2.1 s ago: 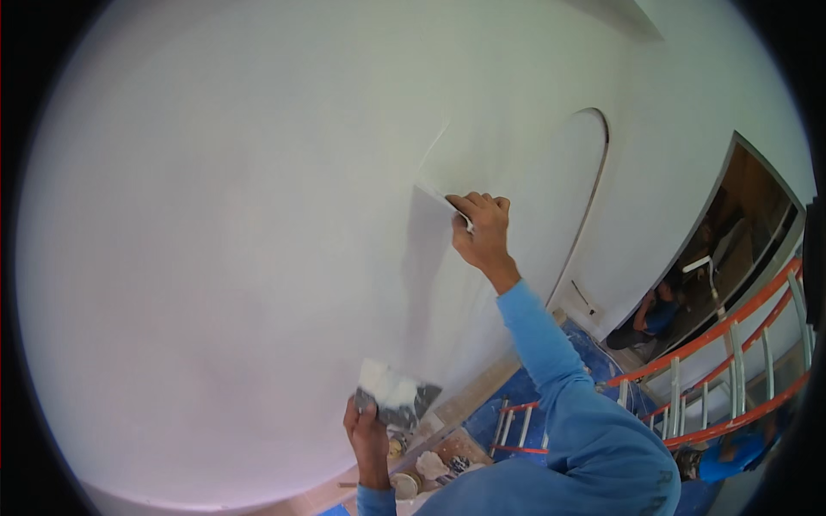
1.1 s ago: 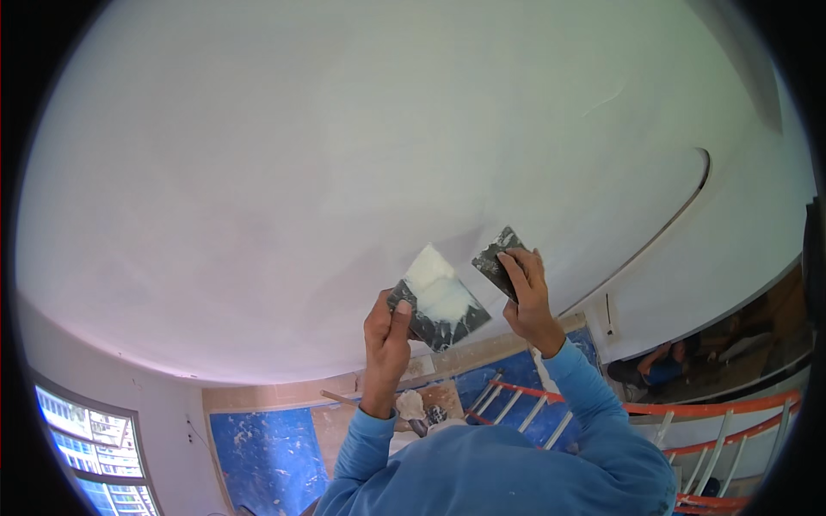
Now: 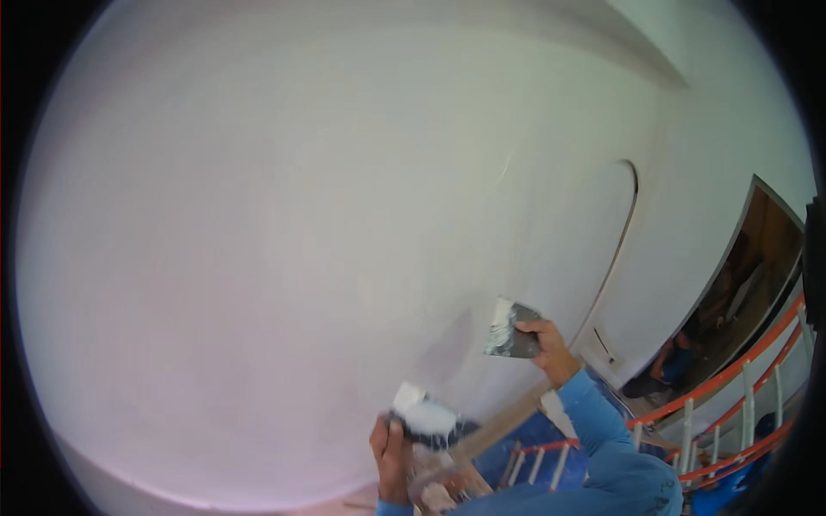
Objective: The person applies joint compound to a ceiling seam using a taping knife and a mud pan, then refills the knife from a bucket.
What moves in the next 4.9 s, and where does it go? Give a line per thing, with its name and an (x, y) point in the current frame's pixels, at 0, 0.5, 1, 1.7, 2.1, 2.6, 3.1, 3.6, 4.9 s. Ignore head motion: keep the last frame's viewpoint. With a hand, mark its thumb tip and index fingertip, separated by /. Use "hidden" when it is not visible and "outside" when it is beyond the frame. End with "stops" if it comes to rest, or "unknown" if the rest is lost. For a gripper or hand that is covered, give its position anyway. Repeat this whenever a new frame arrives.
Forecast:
small metal scraper blade: (512, 329) (518, 46) (507, 34) (506, 24) (538, 79) (505, 118) (493, 193) (470, 229) (410, 408)
wide metal scraper blade with white compound: (430, 418) hidden hidden hidden hidden (402, 471) (399, 461) (403, 435) (396, 424)
left hand: (391, 424)/(399, 421) (384, 485)/(387, 479) (393, 484)/(395, 478) (398, 489)/(401, 485) (402, 489)/(405, 486) (372, 471)/(378, 467) (369, 463)/(373, 454) (379, 436)/(381, 422) (381, 424)/(375, 402)
right hand: (517, 322)/(507, 310) (528, 76)/(522, 45) (507, 58)/(503, 28) (523, 47)/(515, 17) (554, 105)/(544, 77) (518, 139)/(507, 110) (500, 217)/(493, 184) (483, 252)/(477, 222) (416, 403)/(407, 389)

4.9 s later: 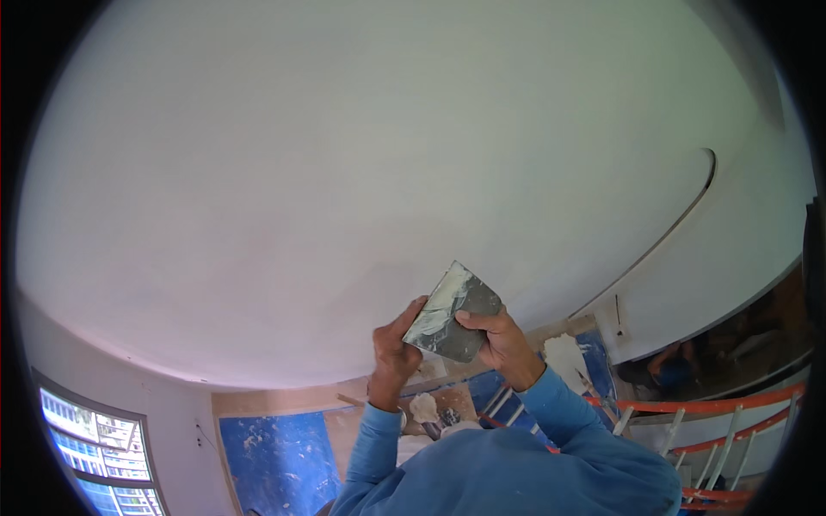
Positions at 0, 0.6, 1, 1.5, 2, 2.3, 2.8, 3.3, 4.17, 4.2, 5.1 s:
small metal scraper blade: (456, 313) (660, 111) outside outside outside outside hidden hidden outside outside (602, 115)
wide metal scraper blade with white compound: (432, 329) (425, 376) (412, 365) hidden hidden hidden (404, 378) (404, 372) (404, 362) (406, 363) (395, 370)
left hand: (414, 324)/(416, 297) (404, 379)/(408, 374) (393, 386)/(396, 376) (391, 391)/(396, 386) (394, 393)/(395, 383) (392, 394)/(393, 383) (389, 396)/(390, 387) (382, 389)/(381, 378) (381, 378)/(382, 371) stops
right hand: (466, 310)/(457, 290) (662, 121)/(658, 109) outside outside unknown

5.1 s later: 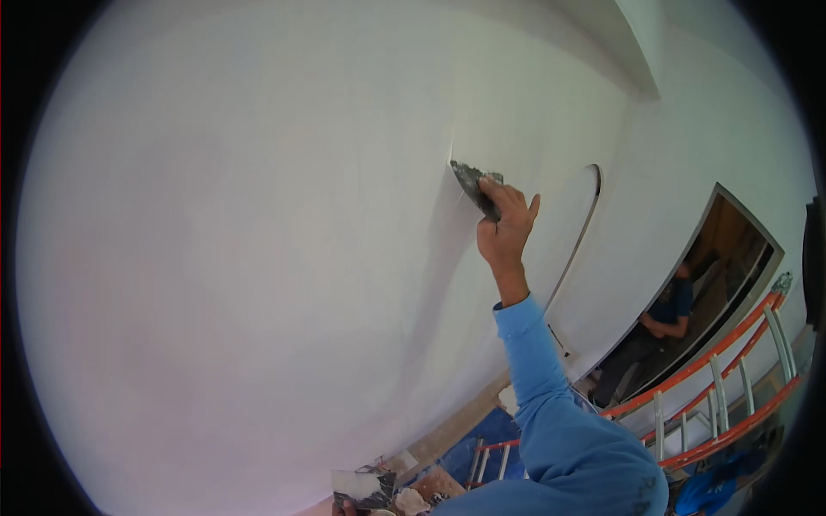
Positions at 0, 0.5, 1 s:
small metal scraper blade: (479, 187) (436, 273) (392, 444)
wide metal scraper blade with white compound: (363, 490) (383, 485) (395, 461)
left hand: (348, 503)/(349, 498) (362, 499)/(361, 489) (377, 478)/(371, 462)
right hand: (489, 219)/(480, 183) (448, 296)/(441, 266) (421, 453)/(387, 445)

